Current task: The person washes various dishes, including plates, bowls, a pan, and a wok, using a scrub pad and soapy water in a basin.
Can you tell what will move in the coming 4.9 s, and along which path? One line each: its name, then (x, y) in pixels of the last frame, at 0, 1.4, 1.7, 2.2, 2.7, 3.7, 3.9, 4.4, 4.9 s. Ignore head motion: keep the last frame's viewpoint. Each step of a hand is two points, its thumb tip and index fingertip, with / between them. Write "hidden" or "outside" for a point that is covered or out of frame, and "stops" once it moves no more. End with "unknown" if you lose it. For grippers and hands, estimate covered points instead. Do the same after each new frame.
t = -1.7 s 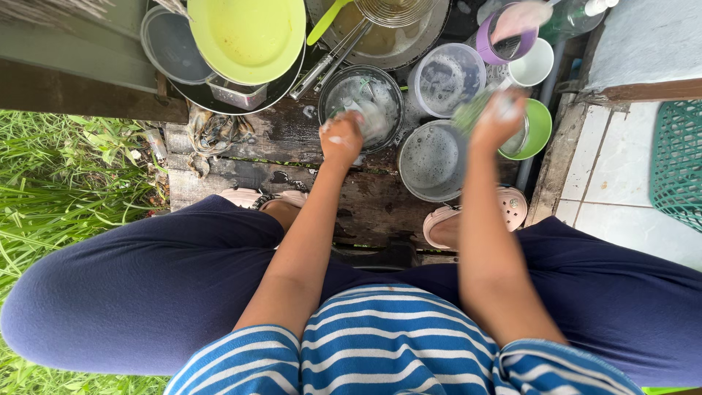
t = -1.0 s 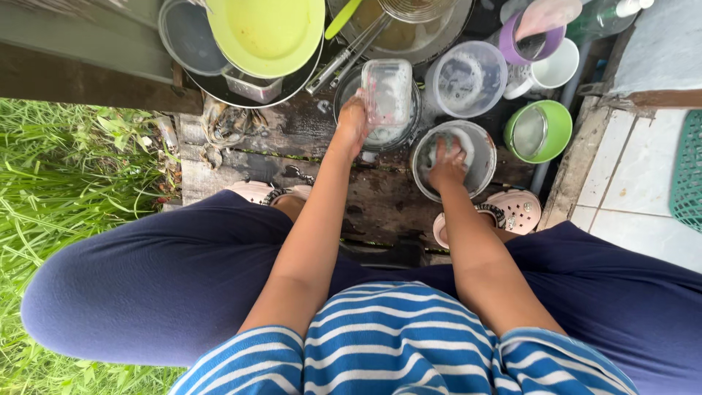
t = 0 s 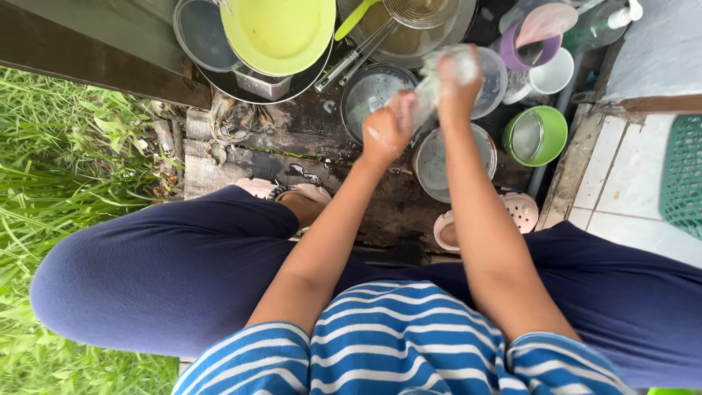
green scrub pad: (444, 71) (434, 94) (446, 100) (461, 123) (442, 148) (405, 114) (412, 100) (393, 127) (422, 111)
small clear rectangular container: (426, 97) (401, 86) (425, 88) (392, 93) (384, 97) (391, 101) (406, 100) (387, 116) (413, 100)
left hand: (406, 101)/(407, 97) (389, 90)/(395, 81) (390, 68)/(404, 62) (369, 76)/(389, 75) (358, 79)/(388, 72) (399, 90)/(396, 68) (401, 90)/(399, 71) (384, 83)/(383, 88) (421, 91)/(403, 67)
right hand: (433, 61)/(441, 52) (456, 76)/(435, 76) (426, 102)/(430, 79) (477, 118)/(478, 114) (434, 153)/(447, 132) (390, 123)/(393, 98) (412, 103)/(411, 87) (379, 144)/(385, 110) (436, 88)/(419, 83)

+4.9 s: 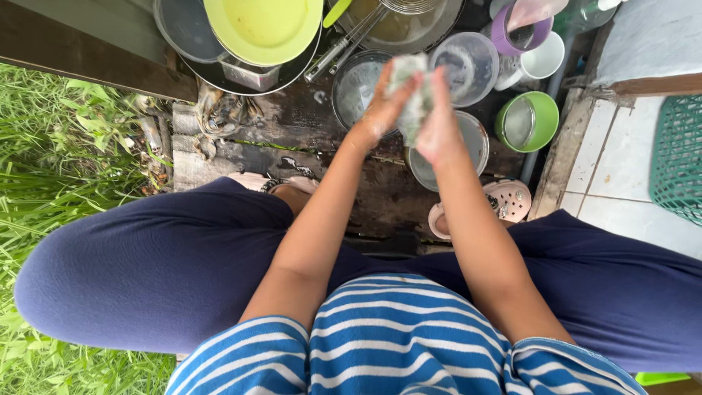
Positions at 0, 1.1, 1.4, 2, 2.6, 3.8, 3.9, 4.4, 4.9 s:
green scrub pad: (417, 104) (403, 115) (396, 115) (400, 126) (430, 103) (434, 101) (438, 98) (400, 122) (445, 101)
small clear rectangular container: (408, 93) (394, 93) (391, 98) (388, 111) (411, 84) (410, 125) (404, 118) (405, 97) (410, 111)
left hand: (416, 84)/(397, 60) (395, 71)/(393, 50) (389, 71)/(387, 67) (379, 74)/(403, 78) (422, 87)/(412, 57) (410, 75)/(412, 74) (403, 72)/(417, 82) (391, 83)/(398, 92) (401, 79)/(406, 83)
right hand: (431, 81)/(413, 76) (397, 94)/(398, 87) (378, 132)/(381, 99) (380, 148)/(382, 113) (405, 119)/(408, 86) (409, 97)/(412, 84) (419, 89)/(422, 81) (386, 107)/(401, 93) (432, 77)/(448, 70)

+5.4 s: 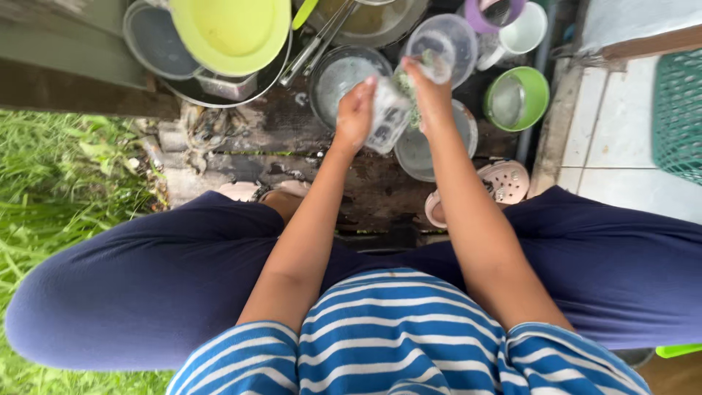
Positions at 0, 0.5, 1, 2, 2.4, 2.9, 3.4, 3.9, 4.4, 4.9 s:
green scrub pad: (415, 86) (416, 118) (471, 93) (428, 127) (395, 98) (409, 84) (406, 106) (390, 122) (397, 123) (433, 107)
small clear rectangular container: (387, 116) (374, 144) (432, 66) stops
small round white lid: hidden hidden hidden (371, 94) (377, 111) (387, 123) (383, 122) (375, 110) (379, 114) (399, 121)
left hand: (373, 87)/(379, 85) (388, 117)/(382, 122) (320, 81)/(314, 73) (363, 99)/(351, 91) (372, 105)/(368, 97) (373, 110)/(375, 108) (375, 111)/(374, 100) (367, 108)/(363, 95) (363, 103)/(362, 95) (380, 122)/(377, 103)
right hand: (409, 62)/(421, 56) (394, 110)/(402, 95) (455, 70)/(472, 65) (413, 129)/(424, 115) (383, 90)/(392, 86) (401, 75)/(406, 71) (401, 90)/(418, 82) (383, 116)/(390, 110) (407, 101)/(382, 100) (454, 76)/(435, 83)

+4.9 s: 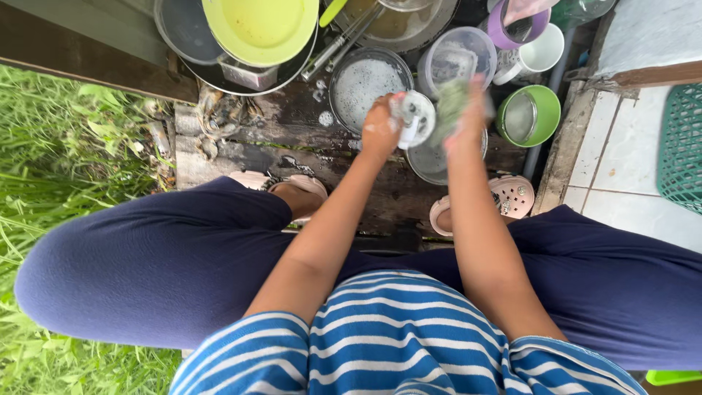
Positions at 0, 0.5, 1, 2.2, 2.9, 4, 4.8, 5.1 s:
green scrub pad: (451, 108) (472, 110) (437, 135) (433, 139) (445, 133) (388, 77) (413, 123) (419, 115)
small round white lid: (414, 118) (449, 67) stops
deeper clear rectangular plastic tub: (249, 75) (249, 75) (236, 79) (372, 100) (381, 106) (372, 74) (393, 102) (401, 97)
left hand: (396, 118)/(395, 98) (370, 92)/(370, 79) (264, 78)/(249, 73) (363, 120)/(363, 112) (385, 105)/(364, 103) (378, 79)/(373, 53) (410, 88)/(404, 57) (411, 90)/(405, 59)
right hand: (476, 78)/(455, 84) (474, 81)/(473, 83) (424, 144)/(446, 128) (418, 156)/(435, 125) (447, 123)/(455, 111) (395, 98)/(390, 63) (410, 120)/(406, 93) (414, 118)/(415, 88)

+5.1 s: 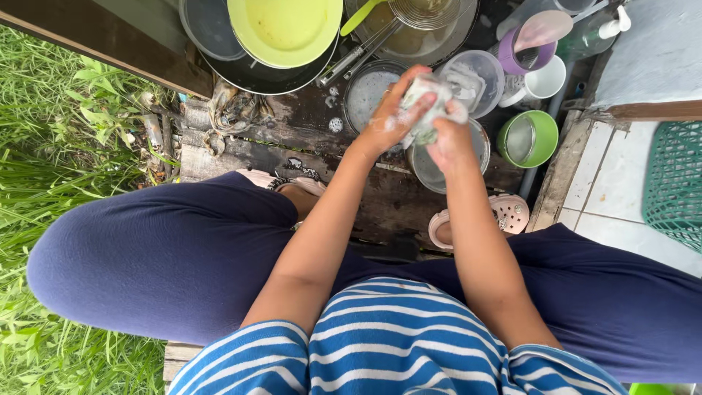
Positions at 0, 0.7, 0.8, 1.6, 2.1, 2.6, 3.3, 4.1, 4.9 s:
green scrub pad: (428, 126) (397, 130) (421, 118) (425, 125) (446, 115) (442, 115) (425, 130) (466, 152) (433, 151)
deeper clear rectangular plastic tub: (422, 104) (399, 114) (410, 134) (417, 106) (429, 105) (380, 81) (397, 102) (286, 125) (279, 122)
left hand: (428, 100)/(424, 71) (394, 83)/(403, 76) (409, 92)/(419, 78) (435, 97)/(426, 66) (437, 98)/(430, 64) (340, 55)/(385, 48) (376, 67)/(401, 56) (290, 121)/(271, 107) (376, 128)/(369, 102)
right hand: (423, 128)/(426, 100) (378, 144)/(386, 118) (403, 122)/(406, 106) (428, 114)/(427, 90) (445, 102)/(437, 84) (442, 124)/(429, 94) (413, 124)/(420, 111) (455, 143)/(462, 137) (421, 163)/(438, 141)

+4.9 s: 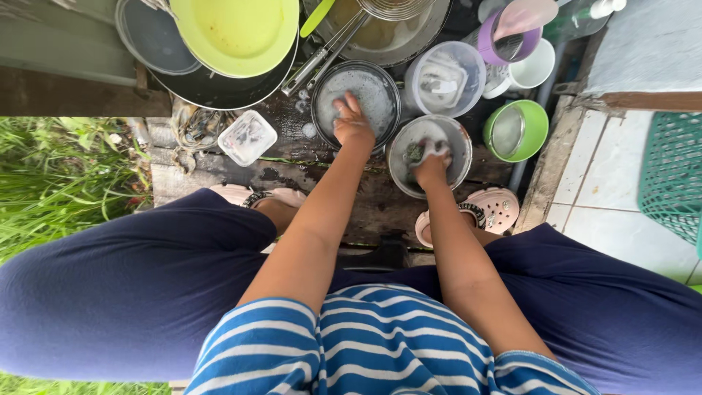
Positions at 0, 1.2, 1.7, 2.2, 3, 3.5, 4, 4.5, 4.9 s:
green scrub pad: (420, 151) (414, 139) (448, 111) (404, 113) (432, 121) (437, 116) (382, 144) (406, 126) (413, 134)
mint green vegetable peeler: hidden (396, 149) (385, 127) (390, 97) (378, 99) (410, 105) (380, 96) (399, 91) (410, 97)
left hand: (360, 130)/(350, 103) (396, 159)/(388, 144) (382, 141)/(377, 131) (384, 113)/(394, 95) (367, 88)/(385, 79) (402, 102)/(415, 100) (373, 81)/(385, 75) (389, 92)/(403, 78) (392, 98)/(411, 99)
right hand: (408, 165)/(425, 141) (417, 115)/(424, 108) (489, 97)/(479, 92) (387, 122)/(409, 96) (459, 104)/(437, 95) (431, 107)/(440, 95) (375, 142)/(382, 128) (397, 129)/(403, 113) (407, 120)/(415, 113)

